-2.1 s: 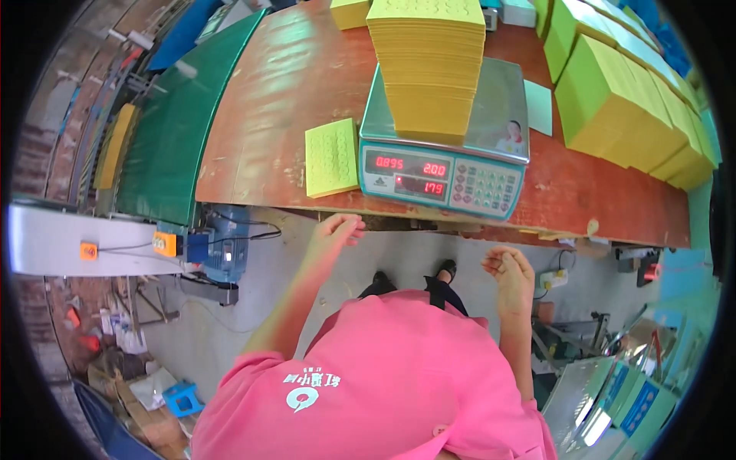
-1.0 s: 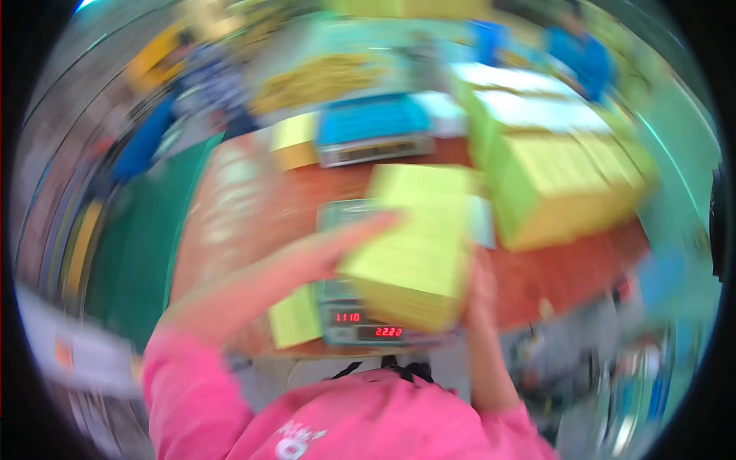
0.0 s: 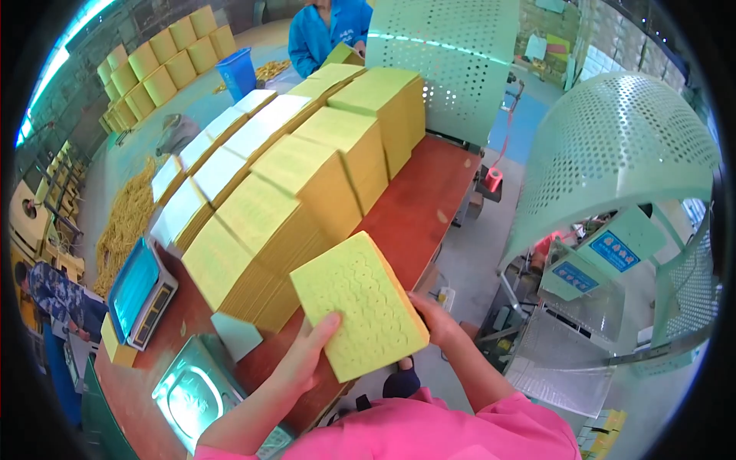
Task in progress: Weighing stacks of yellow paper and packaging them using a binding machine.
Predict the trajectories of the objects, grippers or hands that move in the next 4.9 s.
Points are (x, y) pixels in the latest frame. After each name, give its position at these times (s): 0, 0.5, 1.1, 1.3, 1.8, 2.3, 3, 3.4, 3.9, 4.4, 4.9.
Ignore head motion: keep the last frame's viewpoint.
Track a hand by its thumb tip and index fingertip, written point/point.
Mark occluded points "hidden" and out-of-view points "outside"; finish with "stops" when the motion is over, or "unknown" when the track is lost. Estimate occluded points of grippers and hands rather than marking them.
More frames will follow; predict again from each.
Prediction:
stack of yellow paper: (359, 305) (432, 163) (439, 171) stops
left hand: (330, 315)/(336, 304) (426, 147)/(420, 166) (437, 208)/(438, 202) (331, 350)/(355, 356) outside outside (576, 385)/(585, 367) (579, 390)/(586, 370) (581, 392)/(587, 372) (581, 393)/(591, 376) (400, 446)/(392, 435)
right hand: (410, 296)/(396, 298) (468, 211)/(475, 193) (441, 225)/(441, 211) (390, 289)/(379, 283) (302, 456)/(294, 453) (465, 459)/(461, 449) (571, 406)/(570, 399) (560, 379)/(562, 370) (552, 381)/(557, 370) (528, 431)/(523, 428) (468, 428)/(463, 425)

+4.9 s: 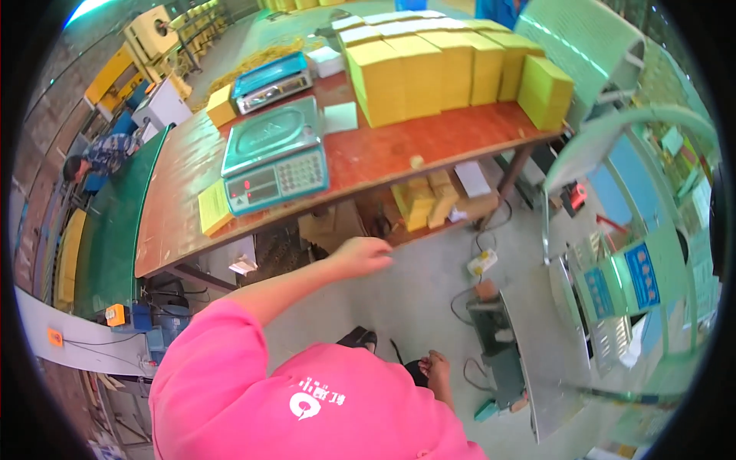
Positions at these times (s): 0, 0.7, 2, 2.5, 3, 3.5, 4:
white paper sheet: (339, 117) (338, 115) (372, 162) (361, 164) (371, 169) (372, 165) (384, 162)
bunch of white paper sheets: (471, 178) (471, 178) (471, 178) (480, 189) (478, 196) (475, 206) (472, 219)
left hand: (388, 263)/(388, 251) (352, 181)/(349, 169) (357, 164)/(363, 162) (348, 162)/(342, 150) (356, 172)/(349, 162) (358, 168)/(349, 157) (365, 163)/(366, 162)
right hand: (431, 352)/(429, 348) (331, 137)/(334, 119) (386, 198)/(386, 205) (475, 191)/(486, 190) (348, 152)/(351, 145) (398, 209)/(398, 204) (494, 234)/(490, 225)

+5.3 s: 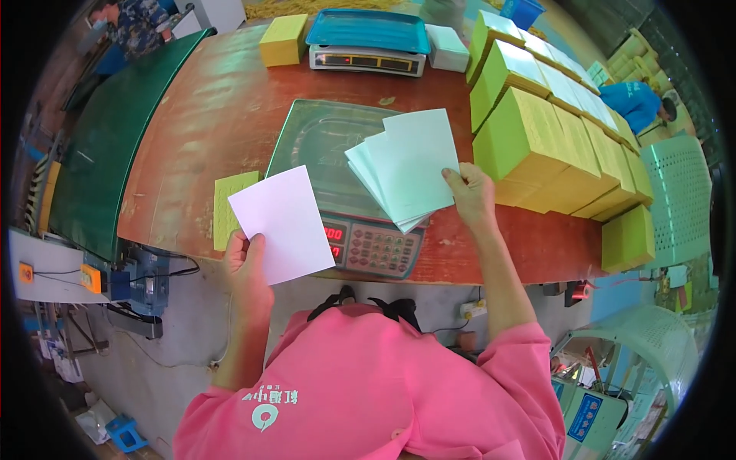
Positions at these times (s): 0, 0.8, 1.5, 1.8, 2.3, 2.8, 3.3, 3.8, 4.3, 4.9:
stack of yellow paper: (515, 147) (515, 147) (515, 147) (515, 147) (515, 147) (505, 150) (512, 258) (506, 320) (499, 437) (483, 432)
white paper sheet: (282, 224) (482, 139) (514, 117) (513, 117) (517, 119) (509, 132) (521, 262) (510, 289) hidden hidden
white paper sheet: hidden (502, 228) (492, 230) (491, 232) (492, 232) (496, 239) (489, 321) (475, 340) outside outside
bunch of white paper sheets: (405, 168) (418, 199) (418, 199) (418, 199) (418, 199) (418, 199) (418, 199) hidden hidden hidden
left hand: (258, 237)/(260, 229) (460, 126)/(461, 120) (505, 106)/(497, 88) (502, 108)/(495, 87) (504, 110)/(496, 100) (525, 112)/(516, 103) (541, 242)/(549, 222) (530, 285)/(538, 264) (526, 418)/(533, 411) (504, 413)/(504, 405)
right hand: (445, 175)/(453, 183) (522, 243)/(516, 256) (511, 239)/(514, 248) (509, 240)/(512, 249) (510, 241)/(514, 250) (514, 239)/(514, 239) (490, 309)/(484, 309) (481, 357)/(481, 346) outside outside/(476, 456)

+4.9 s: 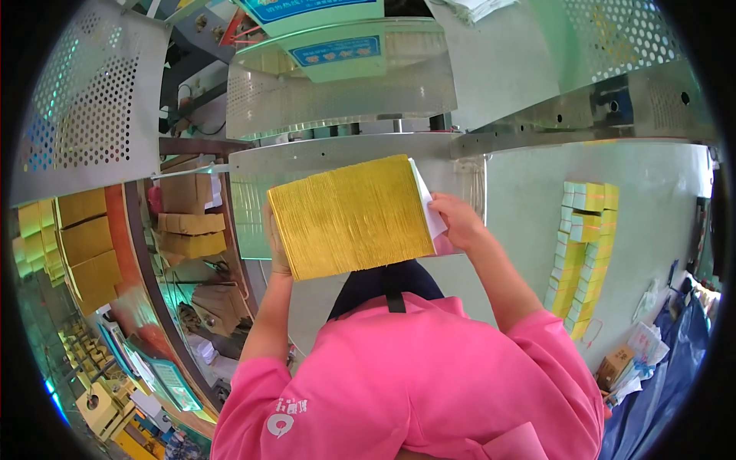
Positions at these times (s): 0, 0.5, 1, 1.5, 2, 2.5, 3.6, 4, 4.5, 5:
stack of yellow paper: (348, 216) (352, 216) (353, 215) (352, 214) (351, 215) (350, 216) (373, 124) (377, 121) stops
left hand: (281, 220)/(286, 204) (270, 224)/(289, 205) (273, 221)/(291, 203) (273, 219)/(290, 203) (272, 220)/(290, 202) (268, 221)/(292, 206) (300, 111)/(324, 108) (315, 125)/(323, 106) (323, 122)/(329, 109) (328, 125)/(337, 120)
right hand: (431, 205)/(419, 202) (430, 204)/(421, 192) (429, 198)/(418, 190) (433, 193)/(428, 193) (427, 197)/(427, 198) (425, 193)/(417, 193) (440, 114)/(427, 109) (449, 117)/(433, 109) (445, 115)/(431, 105) (445, 116)/(427, 112)

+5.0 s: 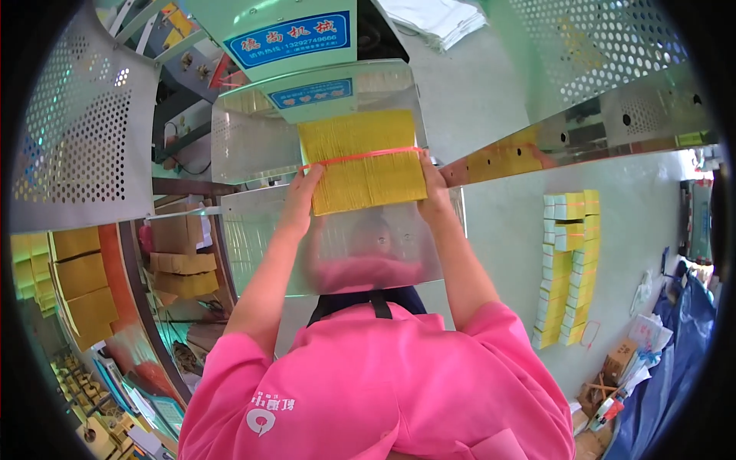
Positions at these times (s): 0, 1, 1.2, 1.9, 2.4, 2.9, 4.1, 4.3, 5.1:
stack of yellow paper: (363, 162) (343, 227) (350, 234) (470, 326) (554, 324) (573, 292) (568, 264) (569, 260) (570, 254)
left hand: (317, 166)/(324, 161) (295, 236)/(299, 236) (260, 227)/(281, 231) (452, 289)/(455, 289) (558, 286)/(553, 296) (565, 262)/(564, 273) (557, 255)/(553, 261) (557, 252)/(553, 259) (526, 255)/(514, 255)
right hand: (424, 151)/(407, 148) (408, 227)/(403, 219) (437, 234)/(430, 233) (506, 325)/(500, 312) (571, 328)/(563, 319) (585, 292)/(577, 290) (573, 273)/(567, 274) (573, 269)/(569, 270) (558, 304)/(560, 297)

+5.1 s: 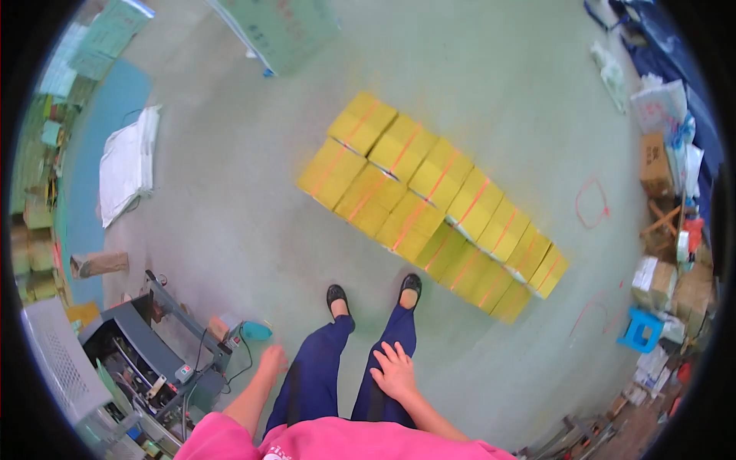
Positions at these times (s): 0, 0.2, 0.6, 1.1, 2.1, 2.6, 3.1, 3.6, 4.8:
left hand: (280, 347)/(280, 347) (276, 401)/(281, 399) (355, 458)/(363, 451) outside outside outside stops
right hand: (372, 371)/(376, 353) (372, 388)/(368, 373) (357, 343)/(348, 339) (275, 436)/(278, 430) outside outside outside stops

